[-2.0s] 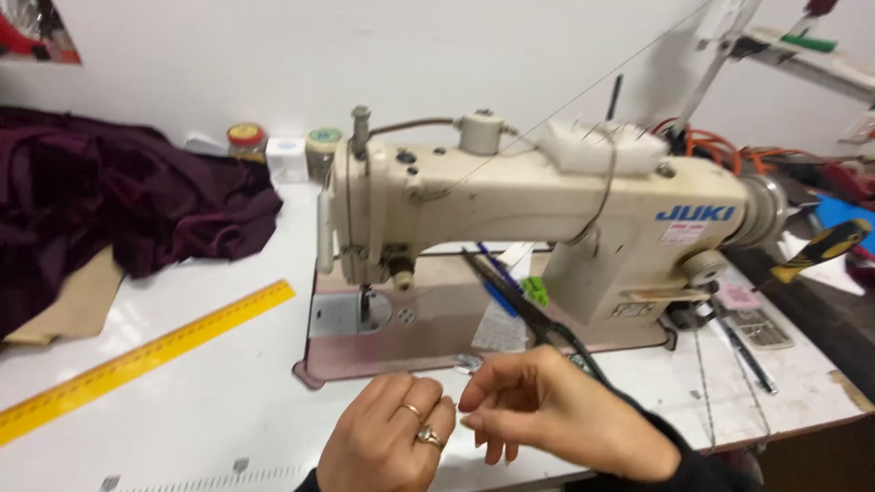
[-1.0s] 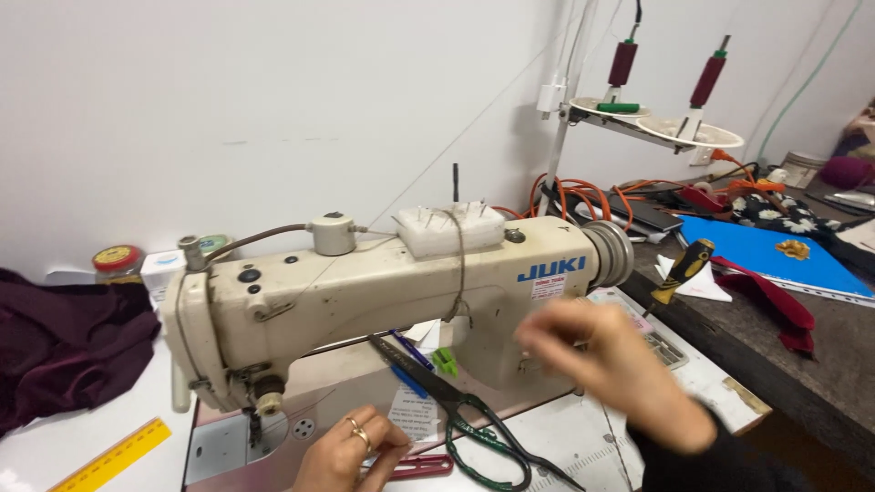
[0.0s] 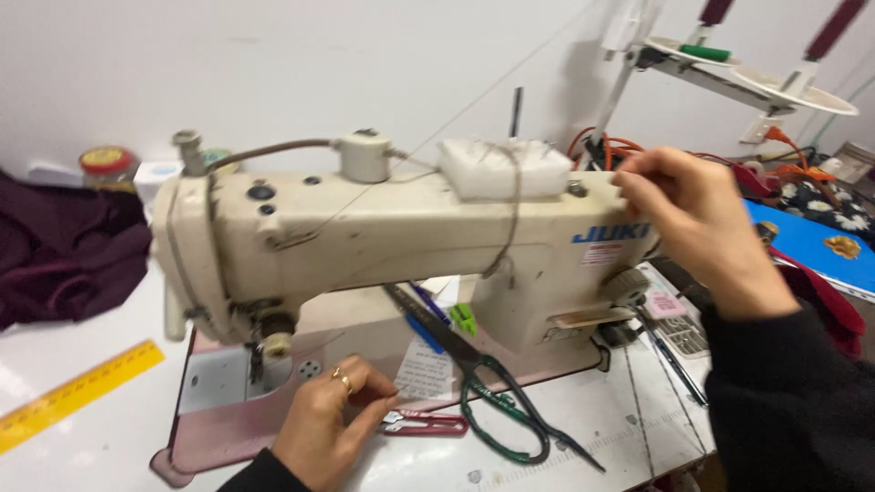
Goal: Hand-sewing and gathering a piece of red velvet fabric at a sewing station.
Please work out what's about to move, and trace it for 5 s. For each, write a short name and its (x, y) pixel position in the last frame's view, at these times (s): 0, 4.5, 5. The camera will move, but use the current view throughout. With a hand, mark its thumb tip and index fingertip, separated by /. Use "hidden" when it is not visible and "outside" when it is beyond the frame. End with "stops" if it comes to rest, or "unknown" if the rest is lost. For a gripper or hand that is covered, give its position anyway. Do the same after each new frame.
white thread spool: hidden (687, 25) (821, 3)
right hand: (617, 180)/(616, 184) (732, 10)/outside outside

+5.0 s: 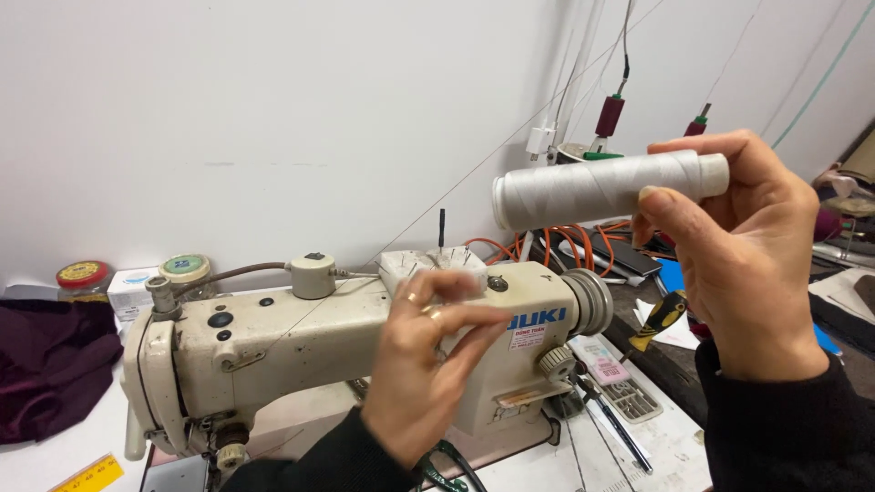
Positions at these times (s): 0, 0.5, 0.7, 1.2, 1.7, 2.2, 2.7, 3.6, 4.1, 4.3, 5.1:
white thread spool: (608, 189) (584, 191) (551, 190) (467, 201) hidden hidden hidden hidden hidden hidden hidden
left hand: (502, 325)/(510, 314) (541, 360)/(548, 360) (533, 413)/(537, 408) (514, 462)/(527, 480) (521, 436)/(538, 419) (522, 441)/(542, 413) (507, 450)/(521, 432) outside outside outside outside
right hand: (641, 191)/(661, 158) (596, 203)/(626, 161) (555, 202)/(582, 169) (472, 202)/(480, 178) (455, 233)/(440, 223) (471, 269)/(449, 266) (527, 264)/(503, 266) (533, 356)/(530, 337) (496, 310)/(496, 305) (528, 249)/(532, 255) (800, 253)/(809, 273)

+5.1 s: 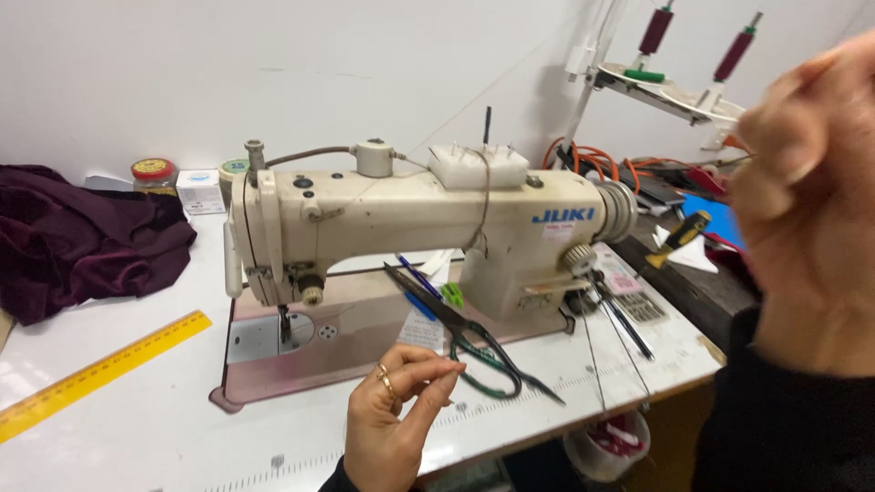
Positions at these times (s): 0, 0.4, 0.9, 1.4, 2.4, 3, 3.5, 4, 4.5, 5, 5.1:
left hand: (454, 378)/(462, 368) outside outside outside outside outside outside outside stops
right hand: (805, 72)/(810, 88) outside outside outside outside outside outside outside outside outside outside

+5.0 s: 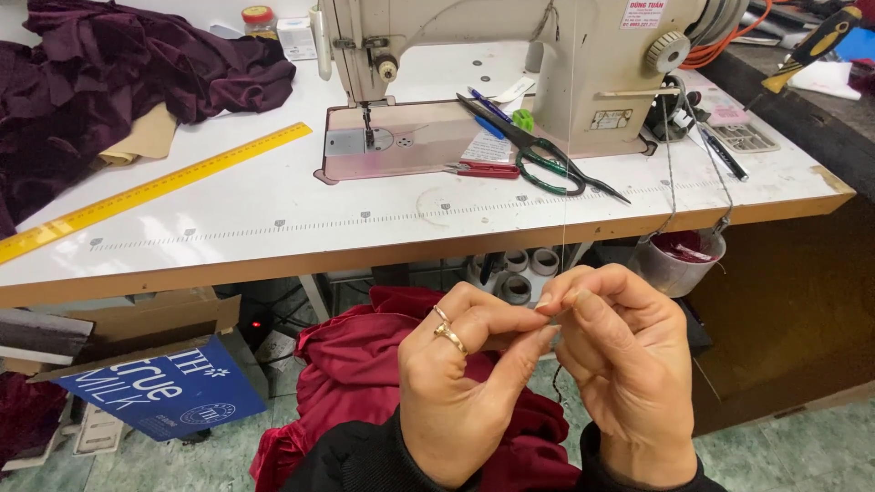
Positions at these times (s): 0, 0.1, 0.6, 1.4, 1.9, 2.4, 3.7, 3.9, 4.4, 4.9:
left hand: (548, 329)/(545, 321) (549, 328)/(545, 320) (549, 328)/(544, 322) (552, 331)/(547, 323) (552, 333)/(544, 326) (553, 330)/(545, 322) (517, 298)/(540, 276) (526, 297)/(543, 271) (534, 294)/(537, 294) (522, 290)/(522, 299)
right hand: (585, 297)/(568, 303) (585, 298)/(569, 303) (583, 301)/(566, 303) (578, 303)/(562, 302) (577, 306)/(558, 299) (571, 311)/(548, 286) (572, 293)/(565, 298) (569, 290)/(564, 293) (557, 296)/(555, 292) (537, 305)/(541, 281)

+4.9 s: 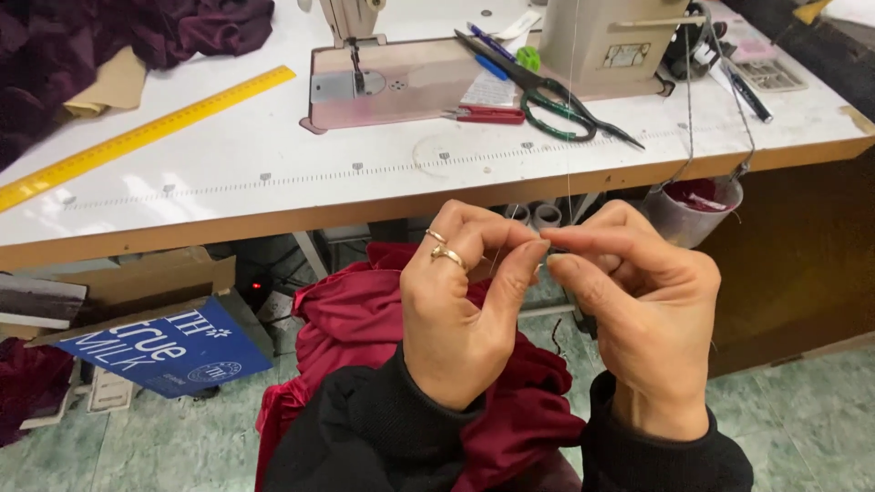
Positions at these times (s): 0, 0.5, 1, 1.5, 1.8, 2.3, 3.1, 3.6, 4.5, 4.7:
hand-sewing needle: hidden hidden (531, 255) (565, 262) stops
left hand: (537, 242)/(536, 253) (537, 249)/(537, 255) (541, 267)/(527, 196) (559, 277)/(557, 259) (565, 280)/(561, 264) (569, 283)/(566, 268) (565, 280)/(563, 269) stops
right hand: (550, 259)/(556, 233) (563, 251)/(566, 240) (585, 238)/(583, 233) (585, 238)/(578, 237) (591, 239)/(577, 241) (591, 239)/(576, 244) (592, 239)/(576, 245) (589, 241)/(572, 248) (585, 244)/(573, 251) (585, 247)/(571, 251)

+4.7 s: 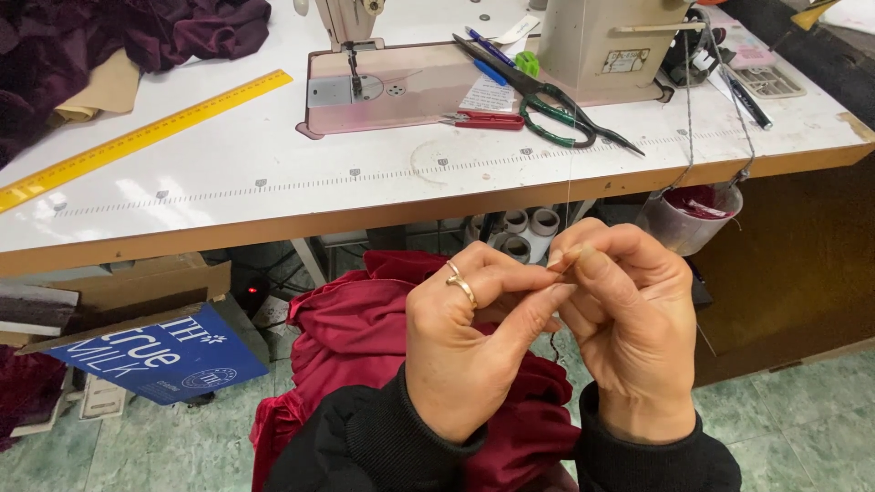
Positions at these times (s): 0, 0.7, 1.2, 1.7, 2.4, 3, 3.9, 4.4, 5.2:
strand of white thread: (569, 202) (564, 201) (565, 202) (565, 199) (568, 198) (587, 184) hidden hidden outside
left hand: (566, 291)/(560, 280) (564, 290)/(561, 281) (566, 291)/(563, 281) (563, 295)/(567, 281) (564, 293)/(564, 281) (579, 255)/(573, 256) (537, 202)/(537, 212) (347, 157)/(356, 174) outside
right hand: (587, 258)/(573, 262) (584, 257)/(565, 259) (586, 254)/(562, 259) (576, 277)/(555, 236) (564, 274)/(574, 274) (569, 261)/(584, 265) (612, 158)/(615, 162) outside outside

